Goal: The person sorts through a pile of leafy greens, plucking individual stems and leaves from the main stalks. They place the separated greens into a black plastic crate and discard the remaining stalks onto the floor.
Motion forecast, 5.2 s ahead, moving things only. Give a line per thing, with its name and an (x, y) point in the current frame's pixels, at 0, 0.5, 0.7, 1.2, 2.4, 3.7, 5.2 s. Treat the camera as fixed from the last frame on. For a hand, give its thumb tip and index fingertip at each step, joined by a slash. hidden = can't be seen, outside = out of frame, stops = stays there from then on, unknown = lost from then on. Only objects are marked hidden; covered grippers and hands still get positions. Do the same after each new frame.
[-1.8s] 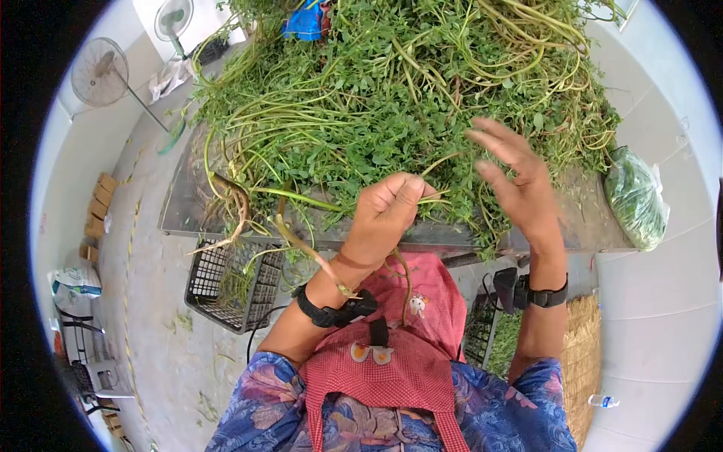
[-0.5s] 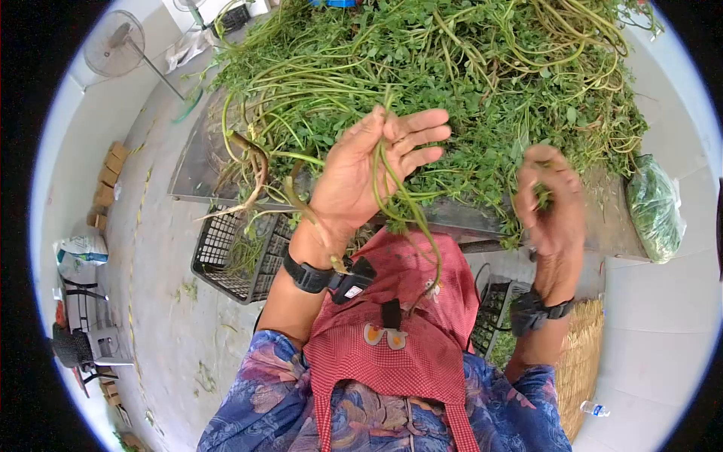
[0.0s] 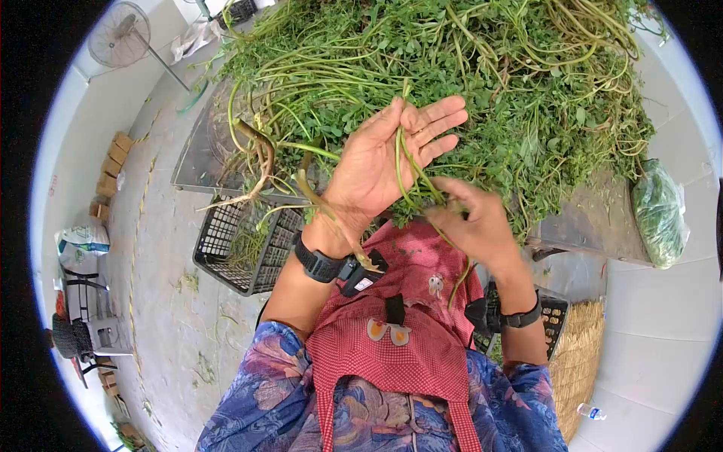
long thin branching green stem: (416, 169) (459, 161) (456, 157) (451, 160) hidden hidden hidden
thick curved stalk with pale root: (269, 158) (269, 158) (269, 158) (269, 158) (269, 158) (236, 114) (296, 147)
long forked green stem with leafy tips: (319, 151) (319, 151) (319, 151) (319, 151) (319, 151) (319, 151) (297, 144)
left hand: (395, 97)/(411, 127) (438, 159)/(449, 137) (460, 178)/(469, 151) (457, 176)/(469, 179) (224, 229)/(215, 218) (190, 151)/(209, 141) (281, 146)/(289, 147)
right hand: (432, 210)/(434, 192) (453, 167)/(447, 169) (452, 163)/(445, 160) (501, 156)/(493, 144) (531, 183)/(516, 176) (333, 214)/(314, 179) (322, 155)/(326, 143)

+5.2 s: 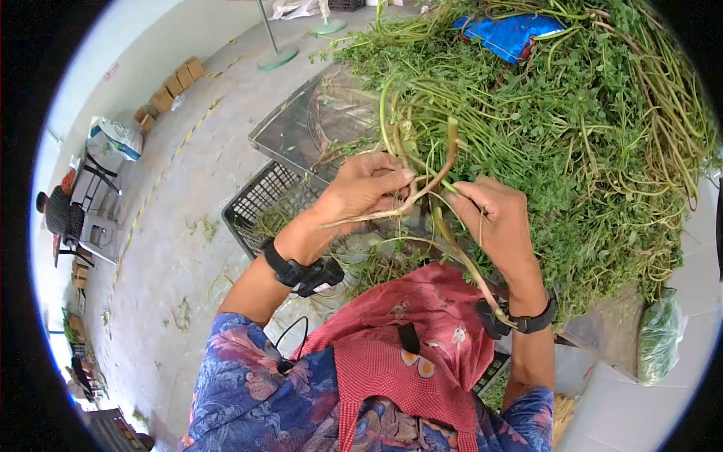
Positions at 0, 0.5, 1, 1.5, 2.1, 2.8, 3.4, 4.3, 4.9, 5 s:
thick curved stalk with pale root: (434, 183) (449, 199) (402, 227) (376, 156) (375, 172) stops
long forked green stem with leafy tips: (451, 188) (478, 181) (529, 205) (619, 223) (596, 244) (532, 248) (520, 276) (504, 265) (537, 232) (537, 235)
left hand: (415, 173)/(416, 175) (437, 166)/(440, 172) (420, 189)/(444, 183) (363, 144)/(368, 157) (443, 327)/(439, 326) (532, 261)/(540, 257) (523, 287)/(528, 286) (513, 275)/(505, 284) (553, 233)/(550, 240) (554, 226)/(554, 231)
right hand: (453, 202)/(459, 192) (471, 182)/(478, 172) (544, 159)/(536, 155) (681, 215)/(669, 205) (604, 302)/(608, 290) (497, 315)/(499, 295) (534, 289)/(534, 277) (542, 288)/(540, 287) (576, 301)/(569, 288) (567, 297)/(561, 282)

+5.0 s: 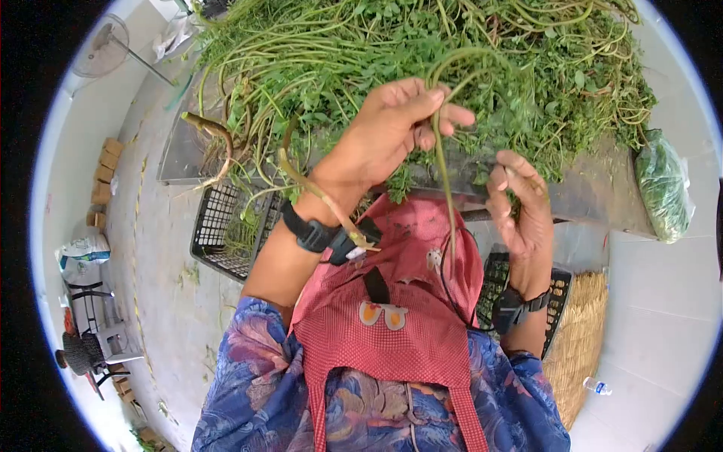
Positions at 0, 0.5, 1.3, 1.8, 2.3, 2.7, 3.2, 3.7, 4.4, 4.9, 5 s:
long forked green stem with leafy tips: (436, 113) (445, 105) (424, 168) (436, 178) (418, 169) (429, 182) (454, 185) (454, 182) (443, 171) (445, 177) (449, 174)
small handful of plucked leafy sprigs: (513, 203) (516, 199) (513, 199) (489, 190) (518, 200) (518, 191) (509, 197) (509, 196) hidden hidden hidden
left hand: (439, 90)/(449, 98) (452, 107)/(460, 103) (414, 175)/(427, 164) (421, 189)/(430, 173) (405, 184)/(413, 175) (410, 196)/(416, 189) (440, 190)/(447, 181) (442, 191)/(441, 190) (428, 180)/(434, 175) (429, 189)/(436, 189) (437, 188)/(442, 186)
right hand: (513, 169)/(497, 155) (513, 164)/(494, 157) (479, 179)/(479, 165) (457, 173)/(455, 163) (530, 168)/(514, 168) (487, 169)/(482, 152) (470, 178)/(470, 161) (483, 170)/(483, 163) (590, 254)/(600, 240) (485, 148)/(470, 136) (478, 156)/(467, 151)

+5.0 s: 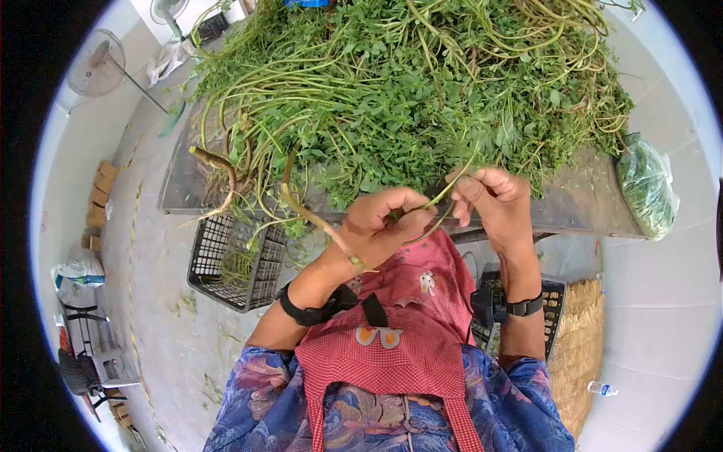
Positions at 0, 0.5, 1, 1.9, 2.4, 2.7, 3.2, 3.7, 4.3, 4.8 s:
long forked green stem with leafy tips: (435, 201) (433, 194) (442, 196) (432, 206) (419, 208) (393, 211) (414, 197) (402, 205) (399, 215) (412, 229)
bunch of plucked green leaves: hidden hidden hidden hidden (544, 201) hidden hidden hidden (490, 240) (480, 252)
left hand: (426, 215)/(430, 212) (419, 201)/(422, 206) (434, 207)/(433, 208) (421, 208)/(417, 207) (407, 218)/(402, 221) (385, 197)/(377, 207) (407, 201)/(407, 193) (394, 202)/(397, 195) (399, 215)/(399, 210) (414, 240)/(412, 237)
right hand: (460, 183)/(451, 179) (524, 159)/(514, 158) (457, 181)/(451, 180) (452, 215)/(451, 200) (553, 184)/(545, 189) (491, 209)/(482, 223) (468, 218)/(462, 222) (406, 250)/(413, 239) (496, 231)/(486, 230) (481, 241)/(459, 217)

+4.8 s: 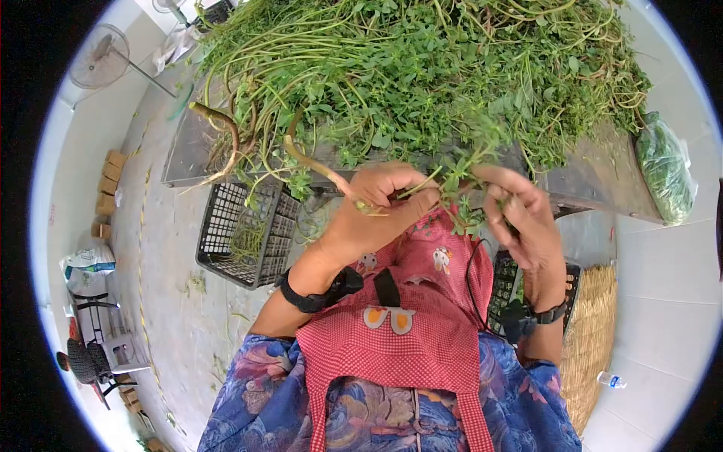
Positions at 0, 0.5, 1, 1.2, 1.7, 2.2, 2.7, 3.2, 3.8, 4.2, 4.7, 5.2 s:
long forked green stem with leafy tips: (429, 184) (423, 171) (429, 177) (432, 174) (439, 169) (444, 180) (450, 186) (452, 187) (447, 190) (446, 185) (423, 182) (422, 177)
bunch of plucked green leaves: (505, 210) (512, 205) (519, 199) (522, 197) (530, 190) (538, 185) (513, 178) (512, 176) (524, 181) (498, 185) (569, 183) (485, 202)
left hand: (432, 196)/(429, 194) (416, 180)/(415, 182) (432, 183)/(425, 181) (431, 179)/(425, 181) (432, 175)/(432, 171) (438, 187)/(432, 187) (442, 198)/(440, 195) (444, 201)/(442, 200) (432, 199)/(429, 203) (442, 201)/(438, 199) (430, 184)/(425, 190) (425, 172)/(429, 185)
right hand: (506, 196)/(481, 172) (484, 186)/(471, 188) (464, 176)/(468, 175) (521, 166)/(513, 174) (458, 212)/(452, 214) (561, 155)/(550, 163) (486, 167)/(485, 143) (483, 168)/(487, 153) (496, 177)/(491, 139) (481, 184)/(476, 163) (581, 135)/(574, 137) (464, 230)/(462, 208)

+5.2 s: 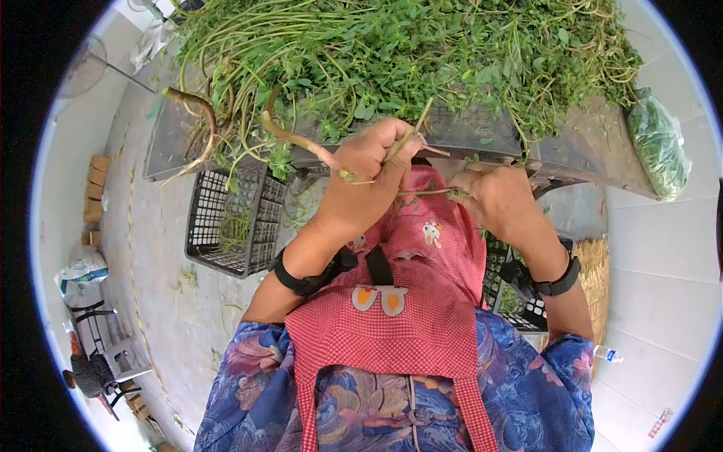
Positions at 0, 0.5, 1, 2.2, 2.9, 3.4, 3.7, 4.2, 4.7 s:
long forked green stem with leafy tips: (409, 147) (453, 160) (430, 141) (432, 174) (437, 172) (429, 160) (432, 156) (436, 174) (436, 166)
bunch of plucked green leaves: (477, 172) (488, 179) (534, 202) (483, 202) (486, 203) (558, 200) (560, 281) hidden hidden
left hand: (412, 140)/(417, 154) (451, 179)/(433, 172) (436, 148)/(433, 140) (440, 154)/(431, 147) (441, 164)/(442, 160) (424, 158)/(423, 160) (433, 159)/(432, 158) (443, 165)/(441, 164) (439, 159)/(431, 160)
right hand: (455, 201)/(452, 179) (466, 178)/(460, 175) (518, 156)/(505, 155) (456, 173)/(446, 157) (473, 175)/(467, 172) (557, 174)/(558, 167) (582, 260)/(592, 247) (479, 158)/(474, 152) (474, 188)/(459, 189)

